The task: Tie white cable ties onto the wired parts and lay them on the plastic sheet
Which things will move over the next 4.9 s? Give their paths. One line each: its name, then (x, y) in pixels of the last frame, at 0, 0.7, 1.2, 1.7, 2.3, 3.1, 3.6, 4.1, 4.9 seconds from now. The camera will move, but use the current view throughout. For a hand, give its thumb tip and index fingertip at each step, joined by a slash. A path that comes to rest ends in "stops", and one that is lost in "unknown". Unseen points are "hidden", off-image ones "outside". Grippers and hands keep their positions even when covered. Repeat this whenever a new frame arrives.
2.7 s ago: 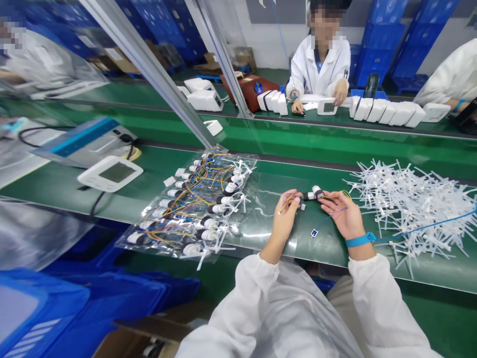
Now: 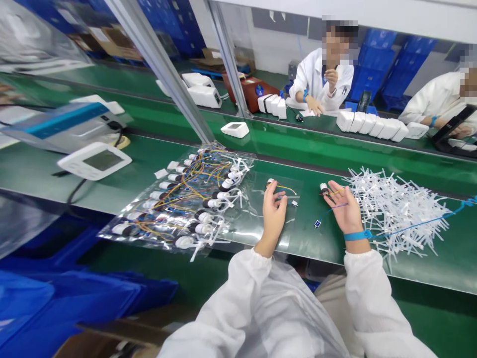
white and black wired pump motor: (324, 189) (328, 202) (325, 212) (320, 208) (317, 204) (313, 211) (314, 209) (314, 212) (313, 213)
white and black wired pump motor: (270, 183) (277, 188) (283, 190) (286, 189) (288, 197) (292, 210) (294, 209) (300, 217) (294, 217)
left hand: (285, 194)/(277, 181) (300, 202)/(300, 192) (308, 208)/(309, 196) (307, 206)/(308, 207) (298, 187)/(296, 191) (300, 181)/(295, 185) (301, 180)/(296, 184) (306, 184)/(299, 187) (294, 189)/(287, 191)
right hand: (345, 183)/(332, 182) (329, 165)/(323, 179) (315, 206)/(310, 201) (315, 201)/(311, 199) (338, 191)/(336, 201) (343, 208)/(348, 214) (348, 211)/(351, 216) (351, 215)/(352, 218) (349, 217)/(350, 217)

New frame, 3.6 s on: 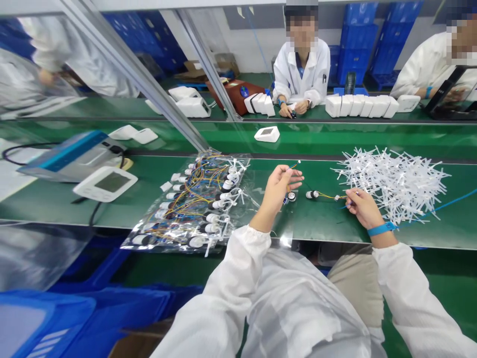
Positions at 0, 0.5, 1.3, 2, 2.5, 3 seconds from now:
left hand: (293, 168)/(290, 173) (297, 169)/(293, 174) (287, 177)/(283, 181) (286, 197)/(277, 185) (307, 204)/(311, 201) (308, 200)/(307, 198)
right hand: (345, 191)/(349, 196) (347, 193)/(350, 197) (346, 196)/(348, 197) (347, 194)/(348, 193) (315, 204)/(307, 195) (314, 203)/(311, 199)

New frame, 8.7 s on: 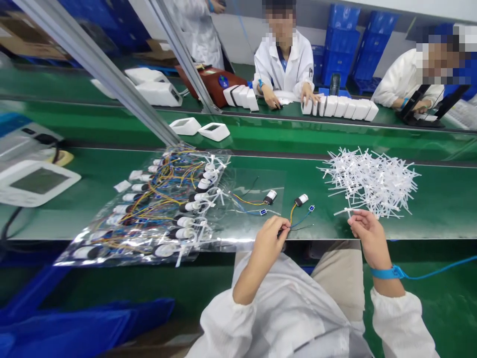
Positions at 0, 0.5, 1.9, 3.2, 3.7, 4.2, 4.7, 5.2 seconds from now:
white and black wired pump motor: (301, 200) (301, 201) (308, 208) stops
white cross-shaped tie: (349, 210) (326, 196) (329, 201) (329, 204) stops
left hand: (285, 228)/(290, 229) (303, 225)/(300, 221) (311, 210)/(312, 207) (312, 212)/(313, 210) stops
right hand: (348, 219)/(353, 213) (324, 202)/(329, 199) (317, 203)/(323, 203) (314, 207)/(322, 204) (314, 209)/(320, 206) stops

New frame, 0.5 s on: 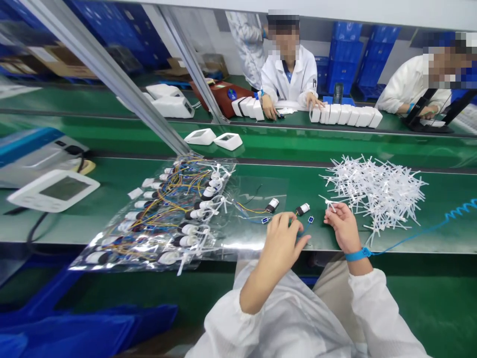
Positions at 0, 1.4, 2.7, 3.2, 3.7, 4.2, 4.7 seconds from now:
white and black wired pump motor: (303, 209) (310, 216) stops
white cross-shaped tie: (329, 204) (331, 209) (331, 212) stops
left hand: (305, 234)/(302, 230) (313, 219)/(315, 215) (314, 220)/(316, 219) stops
right hand: (326, 211)/(332, 207) (319, 211)/(325, 211) (317, 215)/(325, 212) (316, 217)/(323, 215) stops

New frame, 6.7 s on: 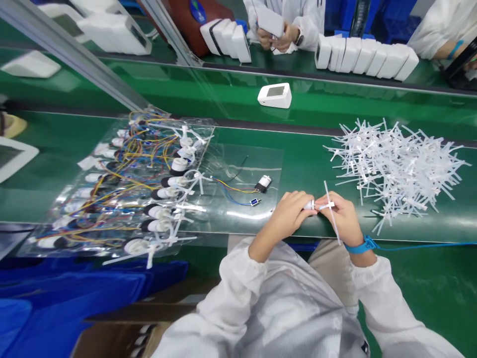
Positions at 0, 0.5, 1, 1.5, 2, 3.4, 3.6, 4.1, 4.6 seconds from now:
white and black wired pump motor: (309, 205) (308, 205) (307, 205) (305, 201) (293, 192) (298, 188) stops
white cross-shaped tie: (330, 204) (334, 203) (334, 205) (332, 202) (318, 180) (318, 179) (320, 179) stops
left hand: (316, 208)/(313, 209) (316, 207)/(316, 201) (315, 208)/(313, 202) (313, 205)/(311, 201) (302, 193)/(302, 183) (311, 205)/(315, 199) (312, 207)/(315, 200) (311, 206)/(313, 202) (313, 208)/(312, 204)
right hand: (315, 205)/(315, 208) (318, 205)/(319, 204) (318, 206)/(317, 207) (316, 204)/(314, 203) (327, 196)/(320, 192) (320, 200)/(320, 192) (319, 200)/(320, 197) stops

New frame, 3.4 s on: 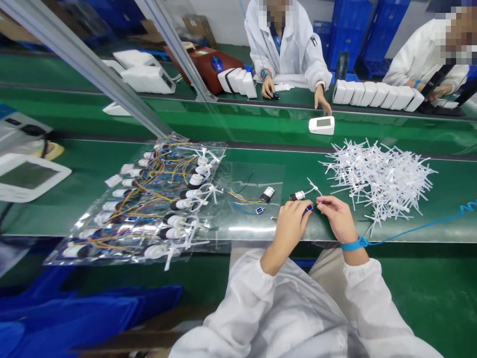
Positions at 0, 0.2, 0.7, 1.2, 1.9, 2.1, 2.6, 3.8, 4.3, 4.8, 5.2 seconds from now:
white cross-shaped tie: (315, 187) (316, 187) (316, 188) (317, 189) (318, 191) (318, 192) stops
right hand: (317, 204)/(317, 198) (316, 205)/(317, 202) (315, 205)/(318, 203) (315, 206)/(318, 204) (313, 208)/(321, 208) (313, 209)/(321, 209) (312, 208)/(311, 209) stops

